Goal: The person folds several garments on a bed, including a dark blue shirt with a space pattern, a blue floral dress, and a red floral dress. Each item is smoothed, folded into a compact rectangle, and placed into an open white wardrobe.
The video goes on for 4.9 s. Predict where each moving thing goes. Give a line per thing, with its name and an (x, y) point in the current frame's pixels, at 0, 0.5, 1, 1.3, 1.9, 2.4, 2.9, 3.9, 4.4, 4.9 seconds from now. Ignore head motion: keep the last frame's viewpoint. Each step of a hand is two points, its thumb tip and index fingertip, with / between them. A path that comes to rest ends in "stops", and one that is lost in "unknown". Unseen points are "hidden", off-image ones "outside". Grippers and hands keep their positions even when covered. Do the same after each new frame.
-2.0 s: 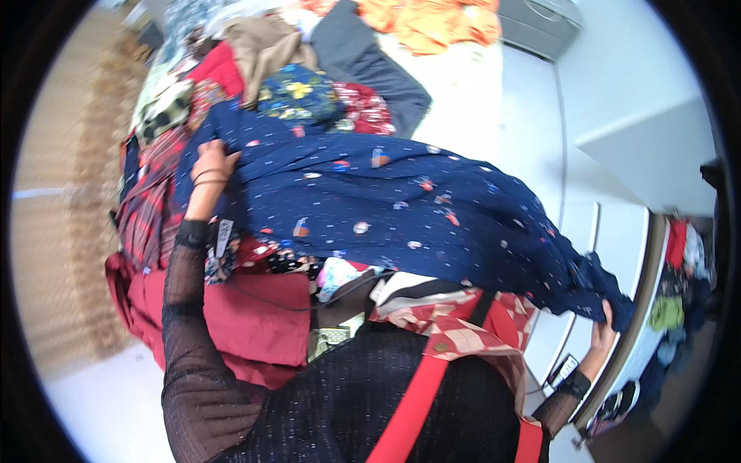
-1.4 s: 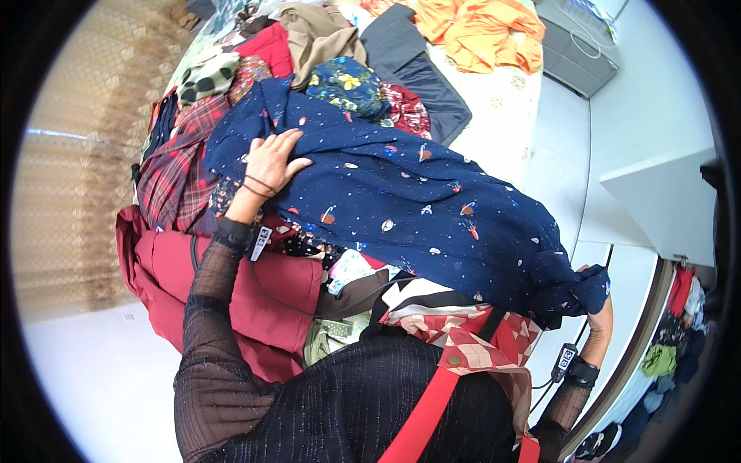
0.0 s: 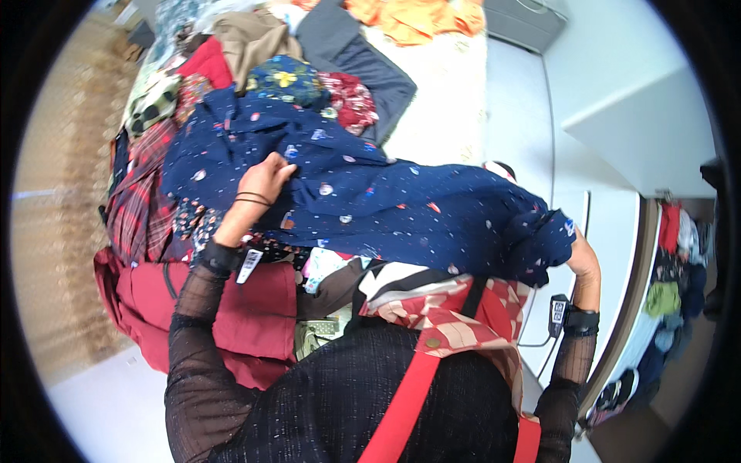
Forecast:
dark blue space-pattern shirt: (365, 203) (330, 189) (332, 181) (332, 182) (366, 199) (381, 200) (373, 193) (346, 182) (335, 184) (339, 187)
left hand: (294, 167)/(282, 168) (248, 142)/(228, 142) (212, 124)/(185, 130) (216, 135)/(193, 131) (211, 114)/(199, 96) (476, 230)/(483, 214) (471, 218)/(473, 209) (440, 173)/(433, 141) (416, 172)/(430, 193) (445, 200)/(448, 200)
right hand: (545, 247)/(544, 224) (500, 227)/(493, 212) (499, 228)/(493, 212) (493, 225)/(491, 211) (498, 232)/(494, 205) (524, 222)/(547, 199) (516, 226)/(532, 200) (468, 222)/(482, 198) (412, 238)/(416, 207) (462, 212)/(473, 199)

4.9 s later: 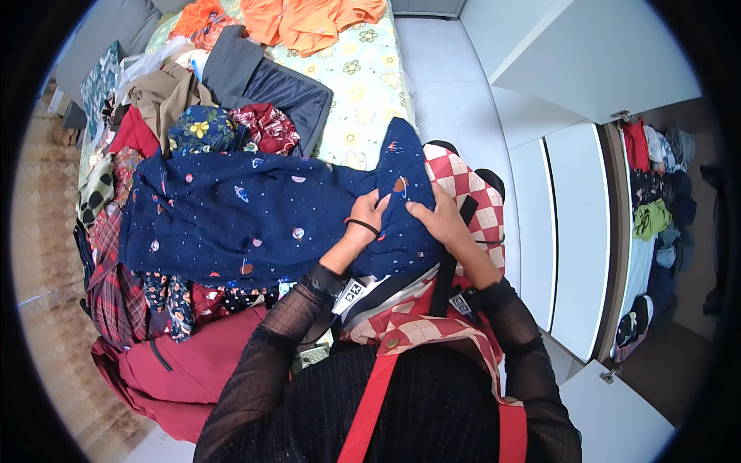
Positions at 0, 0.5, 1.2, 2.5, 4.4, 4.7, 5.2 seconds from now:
dark blue space-pattern shirt: (281, 218) (300, 216) (266, 218) (254, 229) (348, 99) stops
left hand: (391, 196)/(394, 195) (422, 220)/(424, 224) (406, 265)/(369, 222) (176, 204)/(141, 211) (341, 203)/(342, 184) (334, 193)/(319, 183) (354, 187)/(357, 154)
right hand: (409, 204)/(418, 186) (461, 227)/(431, 221) (383, 244)/(381, 228) (402, 236)/(373, 231) (375, 199)/(359, 167) (373, 202)/(351, 167) (367, 175)/(358, 163)

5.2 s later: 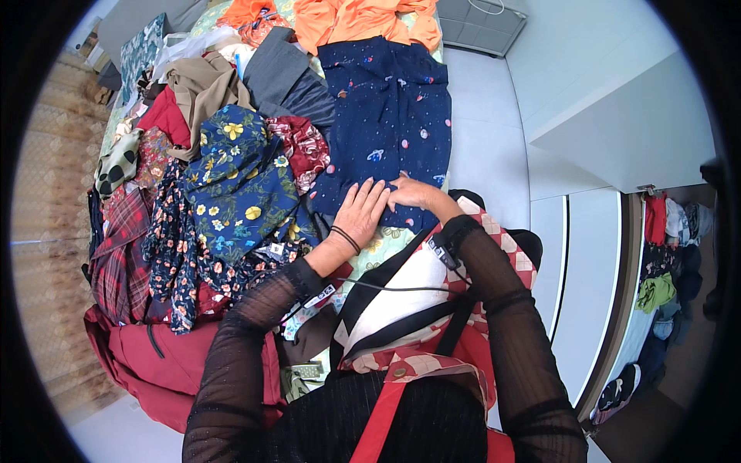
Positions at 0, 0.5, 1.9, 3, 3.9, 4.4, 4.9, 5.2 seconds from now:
dark blue space-pattern shirt: (386, 130) (391, 155) (386, 150) (392, 147) (394, 129) (392, 139) (388, 152) (385, 156)
left hand: (376, 219)/(386, 188) (357, 255)/(370, 230) (380, 228)/(391, 208) (380, 242)/(391, 209) (397, 192)/(400, 156) (379, 199)/(386, 172) (383, 198)/(382, 163) (381, 186)/(397, 157)
right hand: (391, 209)/(384, 194) (440, 150)/(452, 138) (388, 107)/(405, 102) (445, 104)/(446, 109) (412, 192)/(413, 178) (406, 209)/(396, 175) (397, 199)/(390, 169) (397, 183)/(399, 166)

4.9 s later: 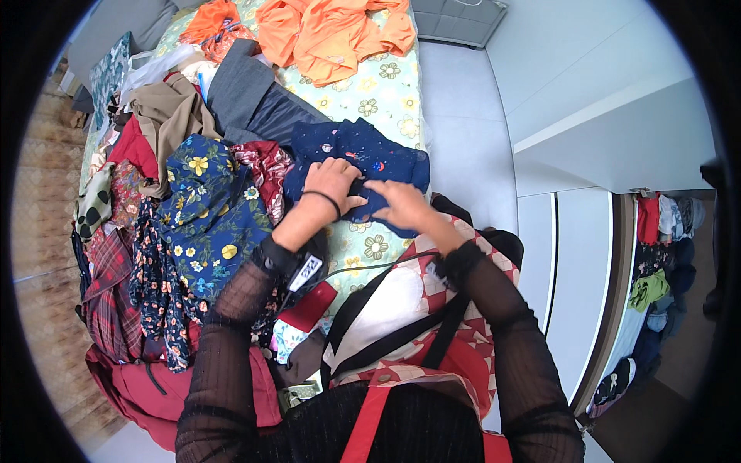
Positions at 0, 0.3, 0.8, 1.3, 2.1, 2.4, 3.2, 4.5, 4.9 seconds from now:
dark blue space-pattern shirt: (364, 168) (361, 172) (360, 201) (348, 206) (349, 209) (343, 220) (331, 247) (327, 252) (360, 255)
left hand: (362, 217)/(358, 180) (360, 204)/(374, 174) (350, 234)/(365, 217) (345, 255)/(360, 228) (333, 267)/(342, 243) (322, 272)/(331, 250) (323, 275)/(307, 255) (348, 274)/(297, 252) (347, 291)/(346, 267)
right hand: (376, 217)/(367, 185) (376, 201)/(377, 180) (384, 178)/(379, 166) (375, 201)/(387, 190) (347, 248)/(348, 243) (375, 212)/(373, 207) (339, 240)/(335, 225) (337, 266)/(331, 262) (363, 309)/(353, 288)

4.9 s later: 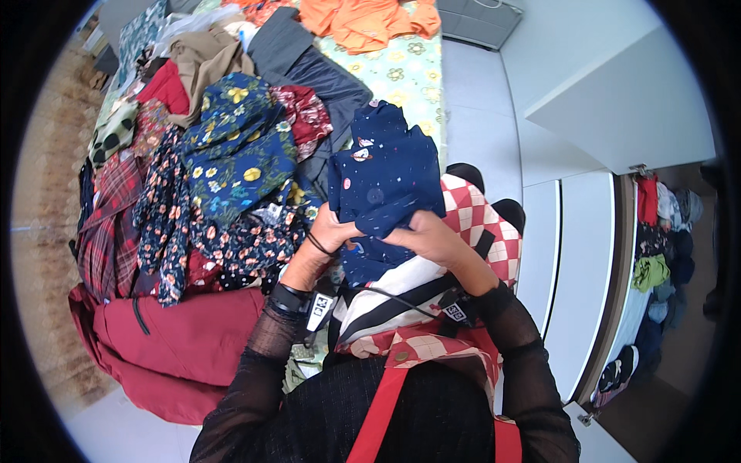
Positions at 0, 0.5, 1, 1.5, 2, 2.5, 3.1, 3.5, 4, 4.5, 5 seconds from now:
dark blue space-pattern shirt: (384, 185) (420, 238) (398, 252) (386, 158) (421, 212) (425, 227) (440, 223) (449, 240) (439, 228) (441, 227) (443, 221)
left hand: (366, 226)/(366, 205) (362, 270)/(396, 237) (370, 291)/(386, 240) (363, 165)/(374, 147) (422, 206)/(420, 198) (425, 253)/(423, 244) (417, 244)/(430, 239) (453, 223)/(455, 217) (435, 206)/(440, 201) (417, 209)/(435, 208) (480, 193)/(475, 188)
right hand: (385, 233)/(376, 214) (497, 186)/(487, 182) (418, 258)/(415, 239) (431, 259)/(416, 252) (436, 279)/(430, 273) (449, 243)/(447, 234) (456, 251)/(455, 242) (480, 270)/(495, 244) (447, 229)/(453, 225) (422, 255)/(424, 248) (431, 265)/(451, 261)

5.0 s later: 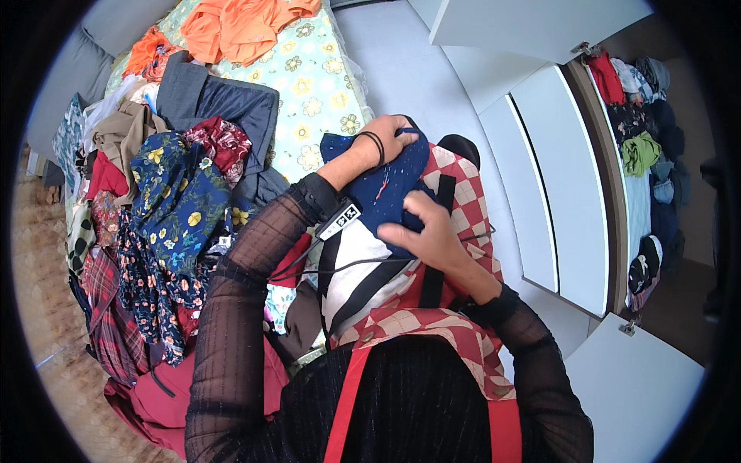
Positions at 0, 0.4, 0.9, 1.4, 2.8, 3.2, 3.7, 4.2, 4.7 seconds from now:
dark blue space-pattern shirt: (384, 183) (390, 181) (392, 184) (375, 186) (374, 194) (369, 195) (375, 190) (326, 183) (361, 188)
left hand: (416, 139)/(411, 136) (395, 125)/(389, 121) (371, 165)/(363, 125) (371, 209)/(353, 184) (360, 172)/(316, 143) (305, 161)/(308, 156) (379, 199)/(364, 187) (330, 241)/(349, 176) (339, 196)/(345, 180)
right hand: (382, 234)/(404, 220) (430, 164)/(425, 170) (422, 169)/(422, 170) (387, 206)/(384, 182) (395, 203)/(415, 156) (398, 204)/(419, 158) (394, 206)/(418, 158) (344, 268)/(371, 175) (394, 165)/(356, 180)

